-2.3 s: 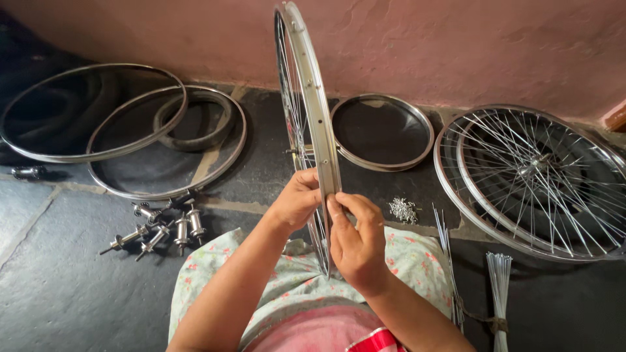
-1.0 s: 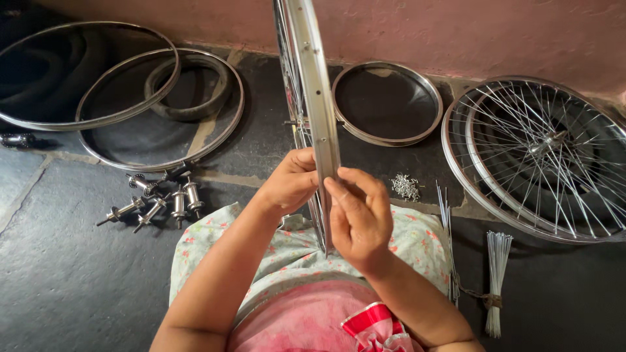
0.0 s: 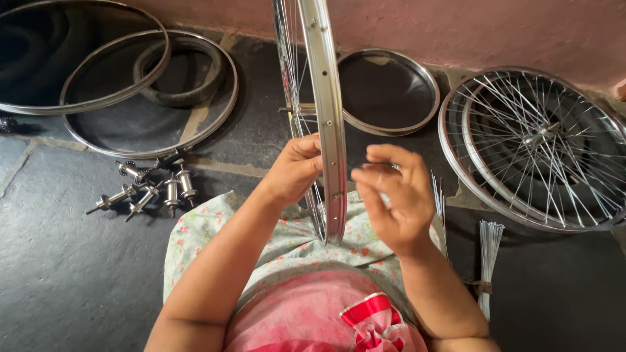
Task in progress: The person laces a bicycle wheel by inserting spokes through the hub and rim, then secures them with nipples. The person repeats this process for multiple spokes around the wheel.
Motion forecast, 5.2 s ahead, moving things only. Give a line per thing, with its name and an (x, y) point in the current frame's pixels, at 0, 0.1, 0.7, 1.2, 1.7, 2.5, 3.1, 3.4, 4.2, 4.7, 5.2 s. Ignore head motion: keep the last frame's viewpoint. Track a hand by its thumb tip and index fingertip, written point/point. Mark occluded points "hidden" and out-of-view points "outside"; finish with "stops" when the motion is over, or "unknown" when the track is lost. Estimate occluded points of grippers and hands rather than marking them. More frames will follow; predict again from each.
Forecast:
left hand: (328, 160)/(337, 160) (328, 160)/(336, 161) (329, 160)/(337, 161) (328, 159)/(330, 161) (328, 161)/(335, 160) (328, 160)/(338, 158) (327, 164)/(333, 159) (330, 162)/(341, 156) (333, 159)/(351, 159) (333, 161)/(349, 162) (342, 167)/(351, 174)
right hand: (356, 181)/(356, 170) (351, 200)/(349, 190) (341, 195)/(342, 186) (377, 182)/(372, 174) (337, 167)/(339, 161) (335, 161)/(334, 155) (337, 180)/(334, 167) (339, 181)/(336, 166) (339, 172)/(340, 162) (342, 151)/(332, 131) (359, 63)/(339, 45)

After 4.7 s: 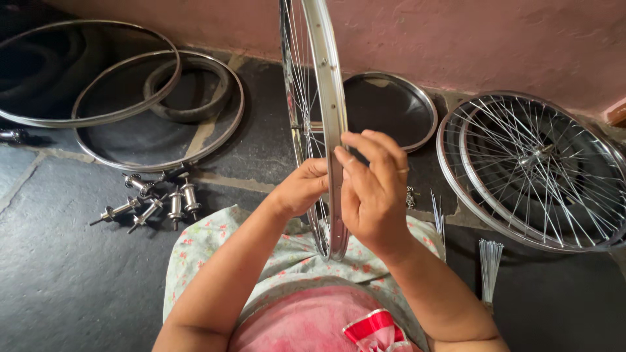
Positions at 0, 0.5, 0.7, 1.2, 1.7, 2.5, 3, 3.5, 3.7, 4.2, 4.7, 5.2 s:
partly laced bicycle wheel: (323, 126) (327, 127) (325, 128) (327, 129) (328, 128) (326, 120) (326, 115) (326, 114) (321, 119) (322, 117) (310, 122) (311, 131)
left hand: (337, 177)/(353, 179) (346, 183)/(354, 190) (346, 187)/(353, 194) (348, 193)/(356, 194) (338, 196)/(351, 190) (337, 193)/(336, 204) (338, 191)/(332, 198) (329, 192)/(340, 193) (333, 198)/(340, 194) (325, 179)/(343, 173) (322, 210)/(324, 185) (311, 250)/(317, 234)
right hand: (349, 168)/(340, 149) (365, 87)/(347, 72) (359, 88)/(341, 74) (353, 120)/(345, 75) (383, 148)/(383, 131) (336, 179)/(333, 173) (332, 183)/(328, 175) (329, 184)/(326, 176) (328, 184)/(323, 178) (328, 184)/(324, 178) (340, 179)/(339, 165) (370, 26)/outside

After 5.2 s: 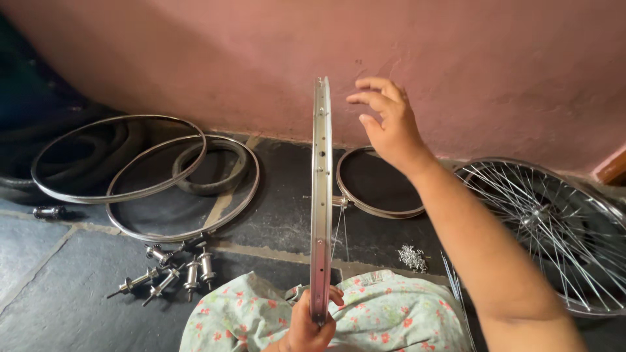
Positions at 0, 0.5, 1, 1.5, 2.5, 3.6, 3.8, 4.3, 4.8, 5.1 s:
partly laced bicycle wheel: (323, 199) (325, 201) (331, 200) (331, 199) (326, 199) (320, 199) (315, 196) (319, 185) (335, 187) (329, 182)
thin metal spoke: hidden hidden hidden hidden hidden hidden hidden hidden (462, 297) (474, 303)
left hand: (326, 315)/(332, 296) (328, 321)/(338, 299) (329, 322)/(341, 295) (327, 321)/(336, 302) (322, 320)/(334, 299) (320, 317)/(330, 298) (313, 304)/(316, 283) (296, 279)/(288, 256) (277, 173)/(269, 144) (303, 127)/(295, 125)
right hand: (366, 120)/(352, 103) (356, 118)/(325, 114) (366, 87)/(334, 77) (347, 85)/(335, 86) (327, 181)/(323, 178) (362, 170)/(353, 166) (397, 233)/(393, 225) (457, 314)/(486, 303) (467, 308)/(474, 314) (481, 318)/(484, 321)

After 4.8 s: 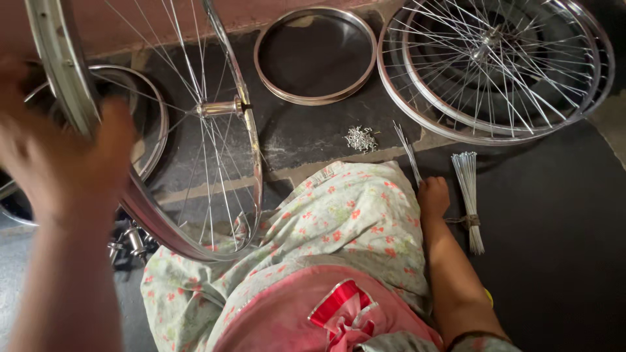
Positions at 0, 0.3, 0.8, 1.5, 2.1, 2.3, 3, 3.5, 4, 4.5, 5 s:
partly laced bicycle wheel: (205, 109) (197, 103) (193, 97) (186, 77) (188, 78) (188, 77) (188, 80) (188, 83) (191, 90) (181, 112) (186, 116)
thin metal spoke: (413, 164) (425, 167) (370, 70) (283, 98) (281, 100) (280, 100) (281, 100) (263, 103) (242, 107) (193, 108) (210, 114)
left hand: (97, 123)/(30, 85) (91, 27)/(84, 27) (57, 40)/(54, 38) (51, 30)/(61, 7) (51, 31)/(65, 7) (48, 28)/(64, 3) (49, 31)/(66, 3) (45, 38)/(63, 5) (50, 70)/outside (22, 81)/outside (147, 103)/(156, 102)
right hand: (418, 174)/(425, 177) (432, 179)/(435, 180) (372, 95)/(369, 78) (329, 88)/(314, 91) (324, 91)/(309, 92) (323, 91)/(309, 92) (326, 92)/(311, 94) (307, 95)/(293, 97) (276, 98)/(264, 99) (214, 108)/(227, 94) (211, 114)/(226, 99)

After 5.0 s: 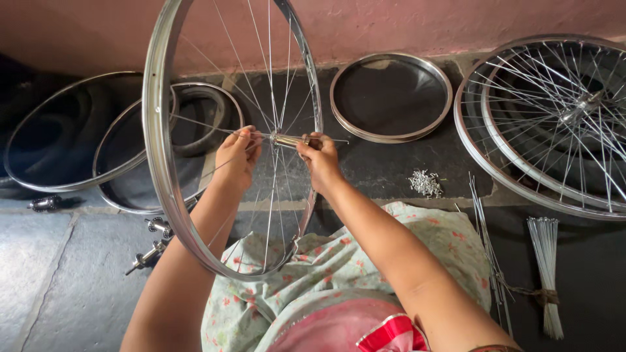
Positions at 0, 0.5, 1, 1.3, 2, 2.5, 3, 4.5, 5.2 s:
partly laced bicycle wheel: (274, 138) (273, 139) (267, 140) (268, 140) (270, 143) (279, 142) (297, 141) (300, 125) (289, 135)
thin metal spoke: (290, 138) (228, 130) (224, 134) (223, 128) (248, 140) (241, 147) (234, 141) (243, 164) hidden
left hand: (248, 123)/(254, 123) (188, 120)/(188, 119) (203, 111)/(200, 106) (210, 122)/(213, 112) (137, 198)/(176, 169) (223, 188)/(212, 132) (223, 216)/(221, 161) (235, 205)/(225, 133) (288, 197)/(280, 150)
right hand: (296, 139)/(310, 128) (299, 143)/(311, 125) (292, 145)/(297, 131) (292, 146)/(295, 129) (306, 141)/(300, 138) (309, 144)/(304, 135) (417, 165)/(411, 162) (412, 172)/(412, 171) (375, 194)/(371, 194)

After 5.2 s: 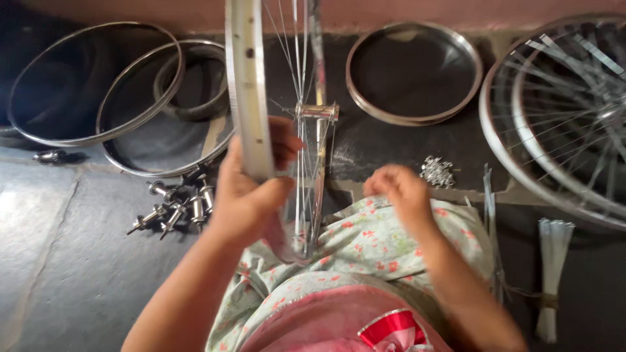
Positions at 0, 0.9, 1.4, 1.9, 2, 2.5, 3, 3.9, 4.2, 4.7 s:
partly laced bicycle wheel: (291, 111) (313, 128) (317, 130) (316, 137) (315, 137) (309, 136) (300, 145) (311, 134) stops
small spoke nipple: hidden hidden hidden (397, 195) (388, 185) (370, 177) (360, 190) (354, 185) stops
left hand: (285, 181)/(280, 128) (372, 183)/(375, 178) (363, 179)/(368, 176) (365, 175)/(373, 171) (367, 171)/(373, 169) (364, 166)/(371, 162) (354, 175)/(361, 166) (352, 175)/(367, 175) (346, 183)/(360, 178) (348, 178)/(362, 181)
right hand: (382, 181)/(378, 180) (342, 279)/(341, 267) (362, 272)/(360, 263) (407, 204)/(412, 193) (395, 194)/(400, 189) (374, 189)/(371, 185) (363, 206)/(357, 203) (368, 256)/(387, 233) (365, 254)/(379, 233) (365, 254)/(377, 234)

